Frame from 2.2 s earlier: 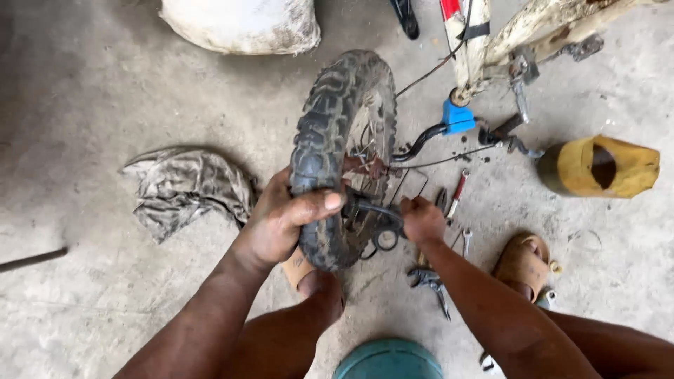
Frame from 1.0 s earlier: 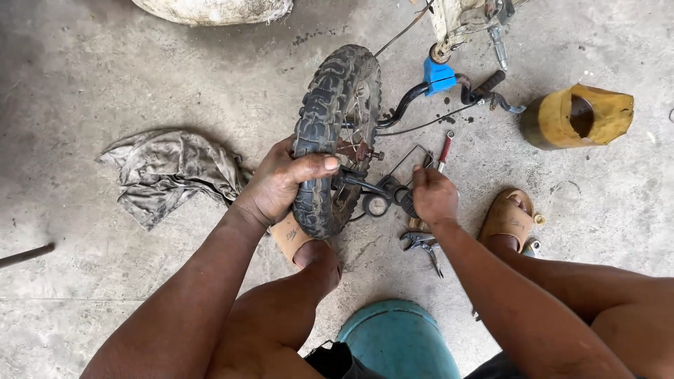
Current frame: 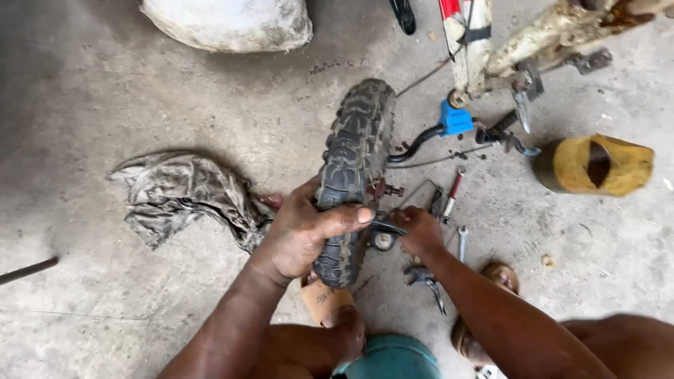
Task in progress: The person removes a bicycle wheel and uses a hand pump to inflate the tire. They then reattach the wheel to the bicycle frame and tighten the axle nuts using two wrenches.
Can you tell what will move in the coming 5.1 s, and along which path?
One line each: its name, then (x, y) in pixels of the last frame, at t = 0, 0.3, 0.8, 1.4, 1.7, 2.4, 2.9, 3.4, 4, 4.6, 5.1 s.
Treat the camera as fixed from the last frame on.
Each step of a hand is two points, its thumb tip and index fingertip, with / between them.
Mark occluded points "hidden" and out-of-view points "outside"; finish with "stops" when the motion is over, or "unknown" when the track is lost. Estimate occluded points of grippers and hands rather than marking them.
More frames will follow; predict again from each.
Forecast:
small bicycle wheel with knobby black tire: (355, 181) (353, 195) (354, 192) (350, 165) (347, 142) (346, 148) (349, 144) (338, 142) (348, 141) (333, 142) (325, 148)
black and silver air pump with hose and gauge: (394, 234) (393, 227) (392, 228) (389, 232) (386, 225) (387, 230) (386, 229) (386, 225) (389, 223) (384, 225) (386, 231)
left hand: (367, 216)/(357, 193) (378, 243)/(370, 213) (390, 233)/(371, 212) (370, 193)/(360, 178) (372, 173)/(356, 150) (366, 179)/(357, 156) (368, 175)/(356, 153) (362, 183)/(350, 157) (363, 186)/(356, 165) (353, 176)/(341, 159) (339, 176)/(332, 162)
right hand: (391, 227)/(396, 224) (397, 221)/(400, 227) (394, 223)/(399, 227) (386, 224)/(397, 220) (394, 222)/(402, 222) (389, 225)/(400, 228) (389, 223)/(395, 218) (386, 213)/(403, 221) (396, 219)/(402, 219) (388, 219)/(405, 224) (396, 216)/(405, 227)

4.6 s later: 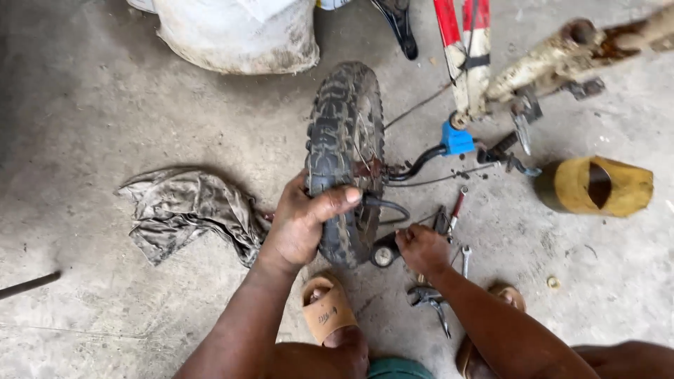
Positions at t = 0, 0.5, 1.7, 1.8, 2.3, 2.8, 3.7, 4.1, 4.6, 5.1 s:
small bicycle wheel with knobby black tire: (345, 164) (338, 170) (340, 177) (342, 172) (327, 171) (315, 160) (336, 170) (327, 177) (331, 182) (355, 183)
black and silver air pump with hose and gauge: (392, 246) (394, 253) (392, 252) (394, 246) (391, 256) (388, 241) (392, 244) (395, 248) (393, 246) (406, 242)
left hand: (364, 197)/(353, 181) (351, 197)/(344, 184) (351, 198)/(347, 183) (353, 200)/(348, 185) (335, 192)/(336, 171) (330, 197)/(331, 176) (337, 202)/(337, 189) (328, 211)/(329, 197) (328, 200)/(333, 191) (347, 206)/(347, 189)
right hand: (396, 240)/(413, 246) (404, 238)/(413, 249) (393, 236)/(407, 245) (395, 235)/(408, 240) (398, 241)/(408, 249) (400, 236)/(410, 246) (399, 241)/(405, 243) (401, 240)/(410, 241) (401, 249)/(403, 245) (409, 227)/(415, 232)

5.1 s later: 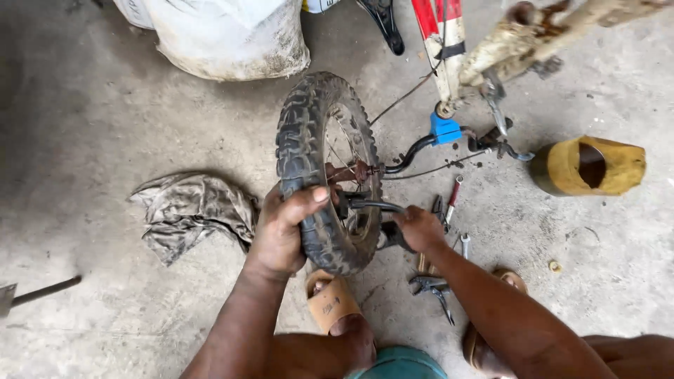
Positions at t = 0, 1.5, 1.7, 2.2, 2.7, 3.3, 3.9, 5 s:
small bicycle wheel with knobby black tire: (329, 173) (395, 238) (403, 230) (400, 218) (406, 226) (375, 222) (442, 193) (582, 198)
black and silver air pump with hose and gauge: (395, 232) (515, 277) (515, 277) (515, 277) (515, 277) (455, 255) (444, 249) (444, 249)
left hand: (320, 193)/(324, 180) (414, 266)/(389, 240) (396, 286)/(390, 249) (408, 269)/(390, 241) (420, 276)/(400, 245) (370, 261)/(356, 241) (316, 192)/(314, 182) (370, 243)/(386, 201)
right hand: (397, 217)/(403, 221) (419, 255)/(409, 249) (427, 256)/(415, 248) (436, 253)/(434, 256) (442, 267)/(435, 237) (452, 279)/(458, 270) (561, 200)/(565, 186) outside

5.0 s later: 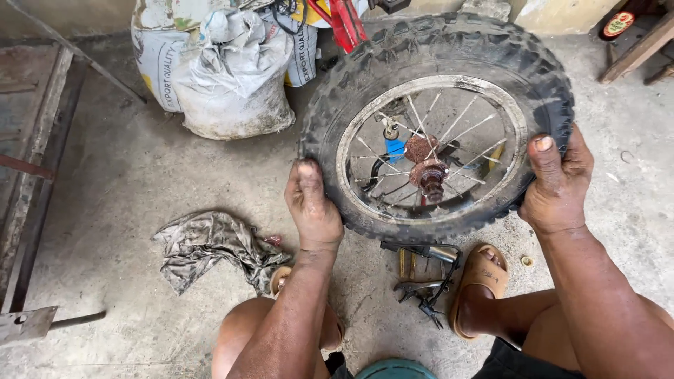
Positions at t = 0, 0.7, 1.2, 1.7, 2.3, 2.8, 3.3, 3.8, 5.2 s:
small bicycle wheel with knobby black tire: (434, 135) (464, 96) (460, 97) (495, 3) (456, 16) (464, 28) (450, 39) (443, 44) (434, 56)
left hand: (304, 171)/(321, 156) (405, 174)/(373, 133) (411, 148)/(400, 135) (427, 1)/outside (392, 46)/(382, 19) (395, 45)/(390, 22) (392, 58)/(387, 35) (394, 70)/(387, 47) (384, 66)/(378, 47)
right hand: (537, 141)/(538, 129) (509, 176)/(549, 150) (502, 181)/(550, 151) unknown

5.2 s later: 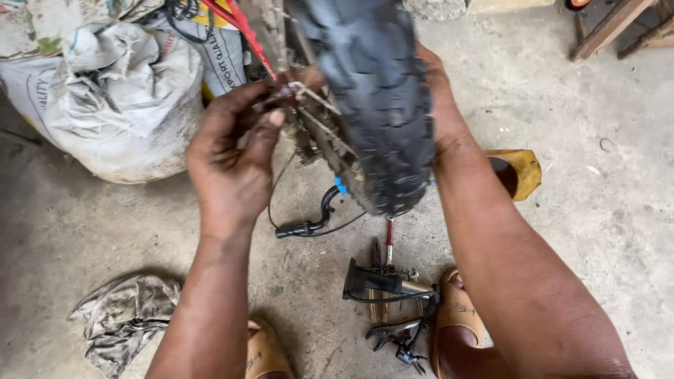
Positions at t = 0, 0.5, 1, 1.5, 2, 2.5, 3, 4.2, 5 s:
small bicycle wheel with knobby black tire: (353, 89) (263, 73) (260, 62) (261, 81) (269, 79) (280, 81) (293, 74) (289, 58) (320, 71)
left hand: (277, 116)/(261, 89) (229, 128)/(222, 102) (257, 123)/(245, 111) (237, 120)/(236, 110) (222, 124)/(230, 114) (273, 122)/(254, 101) (244, 117)/(231, 88) (273, 117)/(249, 91) (285, 124)/(266, 95)
right hand: (375, 70)/(373, 30) (363, 66)/(352, 42) (358, 73)/(346, 36) (372, 85)/(346, 39) (358, 90)/(356, 57) (369, 85)/(361, 60) (370, 65)/(364, 49) (370, 66)/(356, 35) (383, 65)/(365, 48)

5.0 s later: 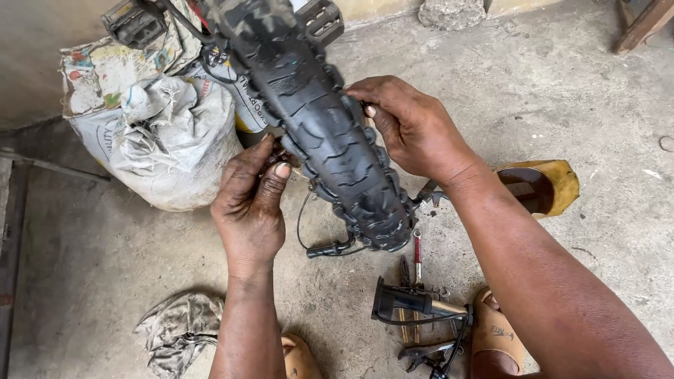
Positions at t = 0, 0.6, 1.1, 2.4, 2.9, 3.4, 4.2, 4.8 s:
small bicycle wheel with knobby black tire: (313, 118) (277, 123) (283, 119) (309, 135) (351, 145) (364, 201) (362, 226) (362, 226)
black and silver air pump with hose and gauge: (419, 304) (419, 304) (419, 304) (419, 304) (419, 304) (419, 304) (415, 317) (400, 326)
left hand: (285, 167)/(266, 143) (266, 176)/(248, 157) (270, 174)/(247, 151) (265, 144)/(295, 171) (265, 164)/(281, 167) (191, 201)/(204, 203) (205, 281)/(203, 277) (238, 267)/(234, 262)
right hand: (371, 106)/(352, 93) (368, 106)/(357, 91) (364, 104)/(355, 93) (515, 59)/(511, 59) unknown

